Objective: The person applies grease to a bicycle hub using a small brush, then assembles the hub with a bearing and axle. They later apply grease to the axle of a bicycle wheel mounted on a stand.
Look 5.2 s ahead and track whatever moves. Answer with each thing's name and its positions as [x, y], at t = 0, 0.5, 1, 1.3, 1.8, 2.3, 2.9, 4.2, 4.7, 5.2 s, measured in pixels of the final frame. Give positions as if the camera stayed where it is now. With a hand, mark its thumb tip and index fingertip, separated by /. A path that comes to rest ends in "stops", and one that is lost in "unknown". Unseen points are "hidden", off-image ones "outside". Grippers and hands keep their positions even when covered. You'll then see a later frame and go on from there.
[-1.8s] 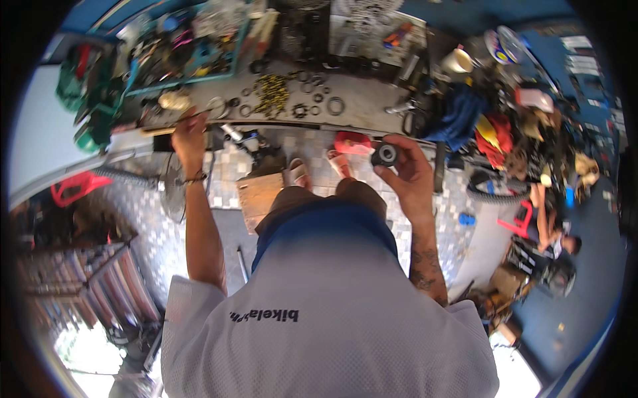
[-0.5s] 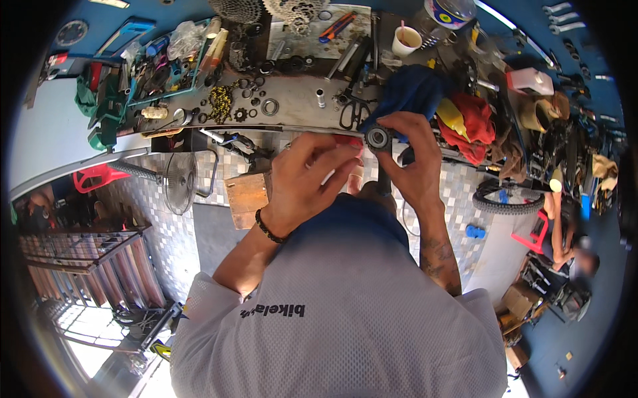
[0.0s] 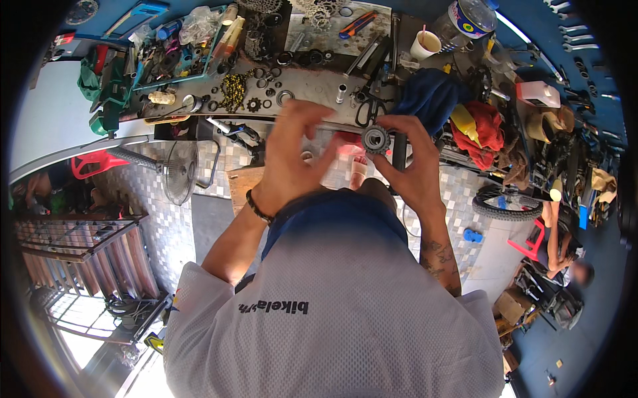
black freehub body: [375, 138] [388, 119] [381, 99] [359, 91] [347, 103] [346, 105] [347, 108] [351, 112] [350, 112] [346, 104]
silver hub axle: [341, 94] [341, 94] [341, 91] [337, 94] [331, 107] hidden hidden hidden hidden hidden
left hand: [331, 137]/[329, 111] [345, 106]/[338, 83] [345, 100]/[338, 85] [344, 102]/[340, 88] [339, 113]/[337, 99] [334, 116]/[333, 98] [335, 121]/[335, 104] [342, 128]/[339, 106] [343, 129]/[339, 108] [340, 123]/[339, 105]
right hand: [376, 155]/[383, 122] [385, 131]/[391, 107] [373, 114]/[386, 84] [356, 102]/[361, 77] [348, 116]/[348, 92] [345, 120]/[352, 89] [344, 125]/[347, 107] [346, 129]/[349, 108] [345, 131]/[350, 101] [344, 122]/[349, 87]

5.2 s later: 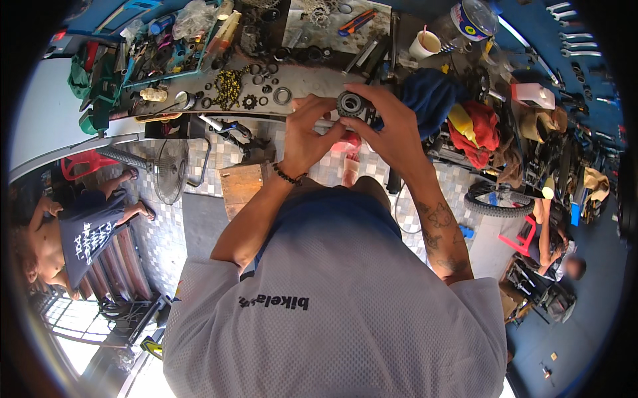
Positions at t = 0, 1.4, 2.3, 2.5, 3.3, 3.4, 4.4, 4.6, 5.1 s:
black freehub body: [350, 103] [345, 95] [345, 105] [342, 103] [322, 101] [324, 101] [328, 122] [318, 130] [340, 105]
silver hub axle: hidden [334, 95] [336, 105] [331, 104] [303, 90] [304, 88] [302, 99] [302, 99] [341, 84]
left hand: [341, 122]/[340, 104] [345, 100]/[338, 80] [341, 111]/[339, 91] [337, 110]/[334, 91] [295, 97]/[319, 100] [296, 97]/[322, 101] [303, 113]/[322, 115] [312, 119]/[313, 121] [348, 103]/[326, 86]
right hand: [347, 121]/[353, 86] [341, 104]/[346, 82] [349, 100]/[347, 99] [345, 98]/[342, 97] [345, 123]/[349, 99] [343, 123]/[349, 99] [338, 142]/[351, 134] [359, 156]/[367, 159] [397, 161]/[401, 165]

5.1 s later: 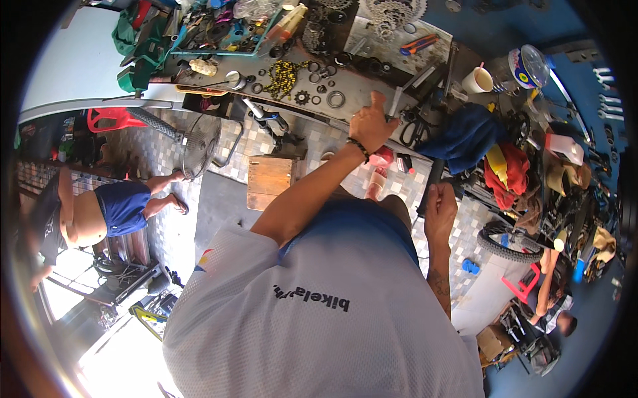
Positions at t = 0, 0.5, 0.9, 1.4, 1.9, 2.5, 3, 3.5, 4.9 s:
black spacer ring: hidden hidden hidden [327, 98] [329, 103] [331, 110] stops
left hand: [397, 121]/[379, 100] [369, 126]/[357, 116] [293, 141]/[293, 140] [292, 145]/[293, 146] [289, 139]/[290, 139] [288, 136]/[289, 135] [284, 132]/[285, 134] [255, 92]/[254, 89] [246, 91]/[246, 85]
right hand: [433, 187]/[435, 191] [412, 173]/[416, 180] [335, 116]/[339, 107] [329, 102]/[330, 92] [327, 110]/[333, 101] [333, 115]/[338, 107] [333, 120]/[336, 110] [335, 118]/[338, 111] [344, 122]/[346, 116]

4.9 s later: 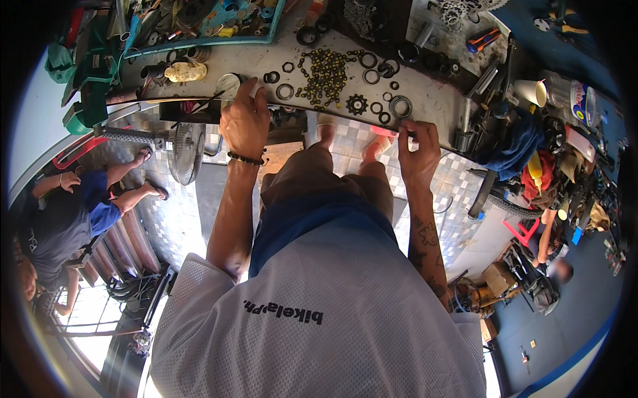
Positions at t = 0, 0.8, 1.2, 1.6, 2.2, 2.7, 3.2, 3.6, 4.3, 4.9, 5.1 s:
black hub lock nut: [288, 67] [288, 67] [288, 67] [288, 67] [288, 67] [273, 71] [282, 60] [291, 57] [292, 61] [336, 111] [344, 114]
thin dark washer: hidden [262, 86] [260, 87] [269, 64] [274, 61] stops
left hand: [261, 92]/[256, 83] [270, 88]/[262, 81] [269, 85]/[263, 83] [272, 69]/[266, 67] [290, 71]/[284, 66] [273, 74]/[266, 71] [277, 68]/[273, 62] [277, 82]/[266, 74] [292, 65]/[286, 59] [324, 111]/[334, 112] [330, 116]/[342, 116]
right hand: [404, 129]/[406, 124] [403, 128]/[405, 122] [403, 129]/[405, 123] [402, 130]/[404, 124] [403, 132]/[405, 125] [405, 131]/[407, 125] [404, 131]/[407, 126] [404, 132]/[406, 126] [390, 122]/[394, 114] [379, 113]/[384, 105] [382, 117]/[387, 109]

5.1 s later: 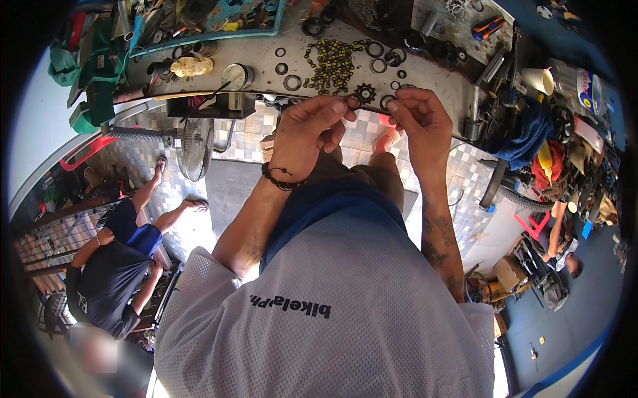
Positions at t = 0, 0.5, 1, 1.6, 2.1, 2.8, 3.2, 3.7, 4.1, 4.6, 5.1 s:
thin black seal ring: [388, 102] [388, 115] [385, 120] [378, 116] [374, 114] [371, 112] [381, 120] hidden hidden hidden hidden
black hub lock nut: [352, 102] [375, 114] [380, 121] [376, 116] [373, 114] [371, 112] [380, 120] [342, 123] [283, 66] [285, 54] [286, 58]
left hand: [338, 104]/[350, 105] [368, 132]/[367, 113] [374, 139]/[373, 120] [366, 127]/[370, 112] [363, 122]/[369, 111] [362, 122]/[372, 109] [364, 136]/[372, 114] [336, 134]/[337, 122] [285, 76]/[279, 66] [285, 61]/[281, 48] [281, 75]/[276, 61]
right hand: [391, 105]/[395, 97] [396, 118]/[394, 107] [392, 120]/[391, 109] [384, 122]/[389, 110] [381, 120]/[386, 109] [377, 121]/[382, 105] [384, 123]/[386, 104] [371, 154]/[370, 133] [404, 160]/[403, 146] [402, 152]/[403, 139] [397, 109]/[396, 100]

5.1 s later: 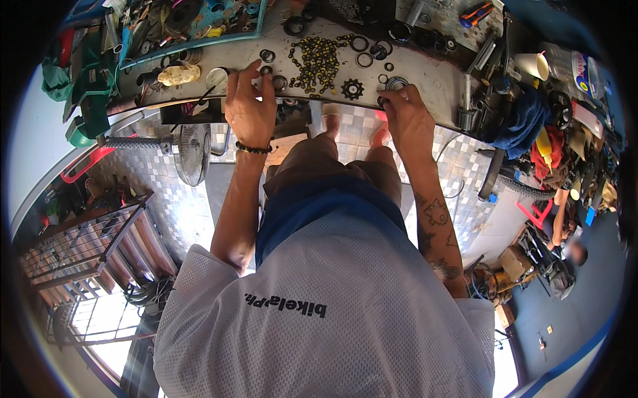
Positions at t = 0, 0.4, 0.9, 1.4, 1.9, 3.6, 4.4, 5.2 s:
left hand: [267, 77]/[261, 63] [276, 84]/[268, 71] [274, 64]/[264, 55] [273, 75]/[259, 71] [270, 73]/[258, 69] [270, 71]/[256, 64] [287, 94]/[279, 103] [291, 95]/[284, 103]
right hand: [387, 103]/[385, 93] [388, 103]/[388, 95] [389, 105]/[394, 99] [382, 104]/[383, 92] [384, 103]/[386, 92] [385, 109]/[387, 96] [462, 120]/[466, 120] [456, 125]/[473, 122]

